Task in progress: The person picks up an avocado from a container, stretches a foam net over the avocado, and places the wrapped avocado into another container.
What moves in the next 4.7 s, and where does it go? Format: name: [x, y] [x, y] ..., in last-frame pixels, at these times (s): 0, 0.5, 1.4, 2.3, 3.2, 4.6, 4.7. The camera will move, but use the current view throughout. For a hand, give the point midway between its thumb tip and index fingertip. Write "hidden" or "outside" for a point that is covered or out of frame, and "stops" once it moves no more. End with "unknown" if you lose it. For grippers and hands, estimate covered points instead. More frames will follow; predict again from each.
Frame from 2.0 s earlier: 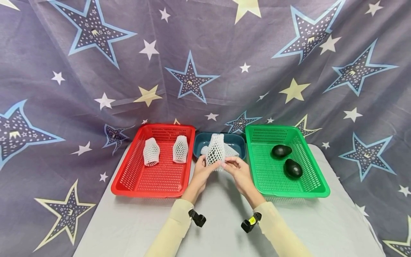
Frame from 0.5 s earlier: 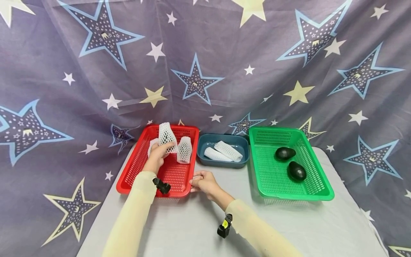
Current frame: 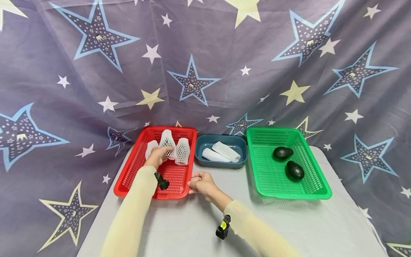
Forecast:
avocado in white foam net: [168, 144] [169, 145] [169, 148] [169, 148] [170, 144] [170, 167] [170, 167]
left hand: [163, 148] [160, 149] [162, 155] [161, 149] [167, 140] [248, 172] [249, 172]
right hand: [184, 181] [184, 180] [184, 180] [184, 180] [186, 179] [268, 138] [270, 139]

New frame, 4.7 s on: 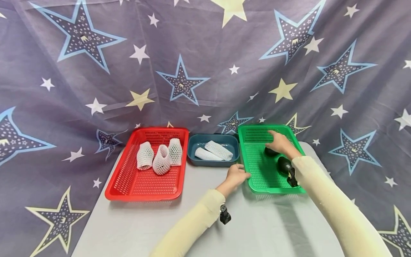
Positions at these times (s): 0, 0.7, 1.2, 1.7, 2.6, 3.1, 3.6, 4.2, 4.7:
dark green avocado: [284, 166] [284, 166] [284, 166] [284, 166] [283, 167] [280, 167] [280, 167] [280, 164] [264, 141]
right hand: [261, 137] [271, 145] [272, 149] [273, 156] [275, 163] [273, 162] [272, 162] [271, 159] [260, 140]

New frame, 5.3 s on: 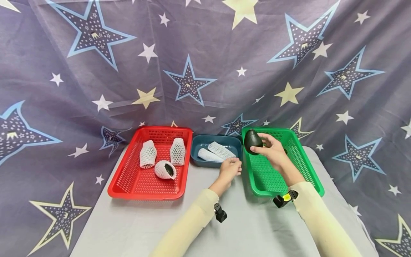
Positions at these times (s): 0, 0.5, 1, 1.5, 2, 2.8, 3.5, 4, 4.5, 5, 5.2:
dark green avocado: [253, 141] [238, 153] [232, 155] [229, 151] [227, 153] [222, 167] [219, 177] stops
left hand: [235, 161] [223, 146] [220, 151] [215, 150] [213, 150] [210, 166] [207, 174] stops
right hand: [247, 142] [232, 152] [227, 153] [230, 148] [229, 149] [223, 164] [220, 174] [220, 175] [219, 170] [222, 148] [223, 147]

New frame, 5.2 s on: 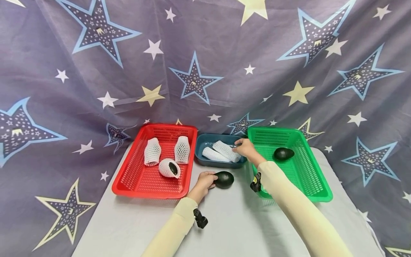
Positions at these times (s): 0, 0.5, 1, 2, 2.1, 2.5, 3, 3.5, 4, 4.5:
white foam net sleeve: [226, 151] [223, 149] [221, 150] [226, 149] [227, 149] [227, 150] [225, 159] [227, 161] [225, 161] [225, 168]
left hand: [212, 174] [211, 174] [212, 174] [211, 172] [210, 171] [212, 157] [215, 155] [216, 156] [215, 155] [219, 162]
right hand: [228, 146] [228, 151] [231, 155] [234, 147] [234, 146] [234, 146] [229, 157] [228, 162] [227, 158] [223, 157]

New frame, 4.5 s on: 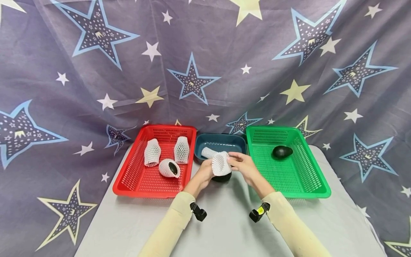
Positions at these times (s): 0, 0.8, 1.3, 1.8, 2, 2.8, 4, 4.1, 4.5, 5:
white foam net sleeve: [221, 163] [227, 160] [227, 162] [229, 166] [230, 170] [227, 171] [222, 170] [222, 170] [220, 172] [219, 175]
left hand: [218, 161] [218, 159] [216, 158] [216, 157] [217, 160] [214, 164] [207, 171] [207, 173] [207, 175] [204, 177]
right hand: [222, 156] [223, 159] [229, 156] [230, 166] [230, 170] [229, 171] [226, 169] [226, 168] [225, 169] [223, 172]

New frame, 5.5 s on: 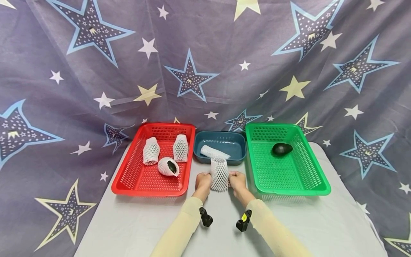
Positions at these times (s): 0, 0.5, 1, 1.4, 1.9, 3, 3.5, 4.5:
dark green avocado: [220, 178] [220, 178] [222, 177] [223, 175] [221, 172] [220, 162] [220, 161] [222, 159]
white foam net sleeve: [220, 175] [220, 175] [222, 175] [223, 174] [221, 171] [220, 162] [220, 161] [222, 158]
left hand: [203, 177] [203, 178] [208, 173] [209, 171] [213, 167] [212, 164] [211, 164] [209, 161]
right hand: [222, 174] [224, 174] [225, 175] [224, 174] [222, 172] [219, 166] [219, 166] [222, 164]

